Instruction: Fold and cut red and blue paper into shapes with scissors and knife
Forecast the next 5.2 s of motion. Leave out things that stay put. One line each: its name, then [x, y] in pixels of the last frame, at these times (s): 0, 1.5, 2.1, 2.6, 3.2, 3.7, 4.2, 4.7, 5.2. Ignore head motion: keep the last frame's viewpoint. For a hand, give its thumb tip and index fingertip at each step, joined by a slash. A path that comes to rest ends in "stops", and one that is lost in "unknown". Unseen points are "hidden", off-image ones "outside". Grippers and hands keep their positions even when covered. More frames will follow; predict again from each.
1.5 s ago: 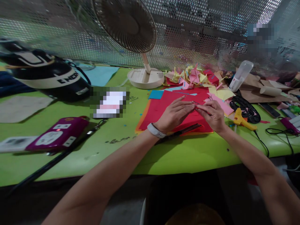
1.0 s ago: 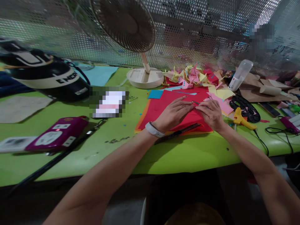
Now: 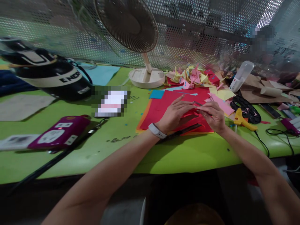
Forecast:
small red paper piece: [192, 112] [190, 119] [188, 123] [188, 124] [188, 119] [189, 115] [189, 113] [180, 103] [174, 106]
left hand: [195, 116]/[197, 110] [196, 114]/[197, 116] [197, 115]/[196, 118] [197, 112]/[195, 116] [194, 114]/[193, 115] [189, 106]/[192, 106] [189, 106]/[194, 102] [178, 101]/[176, 102] [168, 105]/[169, 106]
right hand: [199, 112]/[195, 110] [198, 109]/[198, 111] [198, 109]/[198, 113] [198, 109]/[199, 111] [200, 106]/[201, 110] [208, 100]/[201, 101] [195, 113]/[196, 112] [202, 105]/[202, 102] [212, 108]/[214, 109]

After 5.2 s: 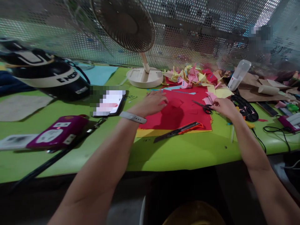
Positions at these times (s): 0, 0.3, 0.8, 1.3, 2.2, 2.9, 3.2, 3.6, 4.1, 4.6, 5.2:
blue paper strip: [154, 93] [154, 93] [156, 93] [158, 92] [159, 91] [154, 90] [156, 75] [194, 90] [186, 118] [178, 117] [176, 114]
orange and black utility knife: [179, 131] [179, 131] [178, 131] [180, 132] [183, 126] [195, 115] [200, 106] stops
left hand: [166, 104]/[167, 105] [159, 97]/[161, 95] [155, 97]/[149, 94] [159, 94]/[153, 97] [163, 96]/[159, 92] [155, 88]/[152, 86] [137, 71]/[136, 69] [166, 89]/[162, 87] [177, 116]/[176, 111] [174, 115]/[175, 111] [173, 114]/[174, 111]
right hand: [210, 107]/[212, 107] [202, 116]/[202, 114] [194, 129]/[191, 128] [195, 128]/[192, 127] [198, 124]/[195, 122] [207, 116]/[204, 114] [211, 110]/[209, 108] [219, 93]/[214, 90] [191, 122]/[189, 119] [191, 127]/[188, 122] [190, 122]/[190, 123]

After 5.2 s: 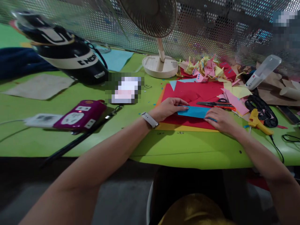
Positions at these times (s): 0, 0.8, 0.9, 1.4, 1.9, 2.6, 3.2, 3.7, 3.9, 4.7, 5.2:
left hand: [188, 109]/[189, 106] [195, 119]/[194, 120] [195, 119]/[193, 120] [194, 116]/[193, 117] [192, 115]/[188, 116] [179, 114]/[175, 115] [205, 143]/[205, 116] [207, 141]/[203, 117] [207, 141]/[202, 116] [207, 140]/[199, 116] [208, 141]/[204, 117]

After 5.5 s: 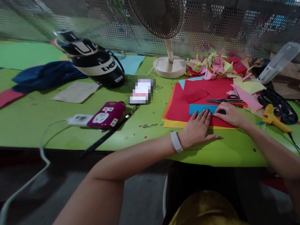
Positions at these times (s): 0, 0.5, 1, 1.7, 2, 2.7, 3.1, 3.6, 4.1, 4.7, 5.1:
right hand: [214, 114]/[216, 115] [214, 114]/[215, 115] [218, 116]/[220, 115] [228, 117]/[227, 117] [229, 115]/[228, 118] [235, 117]/[233, 118] [238, 117]/[236, 118] [214, 115]/[222, 121] [214, 118]/[224, 121] [228, 121]/[238, 122] [234, 115]/[242, 118]

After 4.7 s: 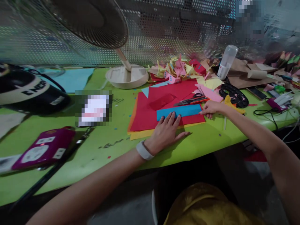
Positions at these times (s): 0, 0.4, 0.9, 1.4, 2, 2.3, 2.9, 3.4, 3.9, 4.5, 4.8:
blue paper strip: [179, 112] [180, 111] [178, 111] [184, 110] [183, 110] [179, 112] [178, 112] [180, 112] [177, 112] [163, 114] [164, 114]
left hand: [188, 133]/[180, 116] [188, 133]/[180, 116] [184, 127]/[179, 118] [189, 117]/[179, 119] [185, 119]/[174, 117] [175, 123]/[162, 121] [158, 123]/[143, 123] [157, 124]/[142, 123] [157, 123]/[144, 124] [181, 127]/[178, 110] [181, 128]/[179, 112]
right hand: [197, 117]/[206, 115] [201, 110]/[208, 111] [186, 118]/[195, 117] [188, 117]/[194, 116] [186, 117]/[195, 116] [185, 118]/[196, 116] [187, 117]/[197, 116] [203, 114]/[211, 115] [195, 116]/[196, 113] [182, 108]/[184, 105] [194, 104]/[194, 99]

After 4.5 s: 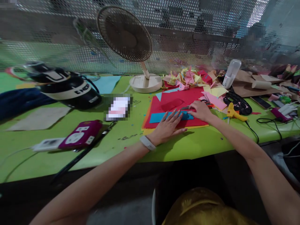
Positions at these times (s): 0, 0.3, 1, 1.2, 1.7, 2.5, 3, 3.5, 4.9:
orange and black utility knife: [188, 108] [195, 106] [203, 117] [202, 118] [202, 117] [201, 119] [200, 118] stops
left hand: [186, 129]/[184, 114] [186, 130]/[185, 116] [189, 133]/[189, 118] stops
right hand: [188, 112]/[190, 109] [200, 109]/[199, 105] [209, 120]/[207, 116] [209, 120]/[206, 116] [208, 120]/[206, 118] [208, 121]/[205, 118] [210, 120]/[204, 117] [208, 121]/[203, 118] [205, 123]/[201, 120]

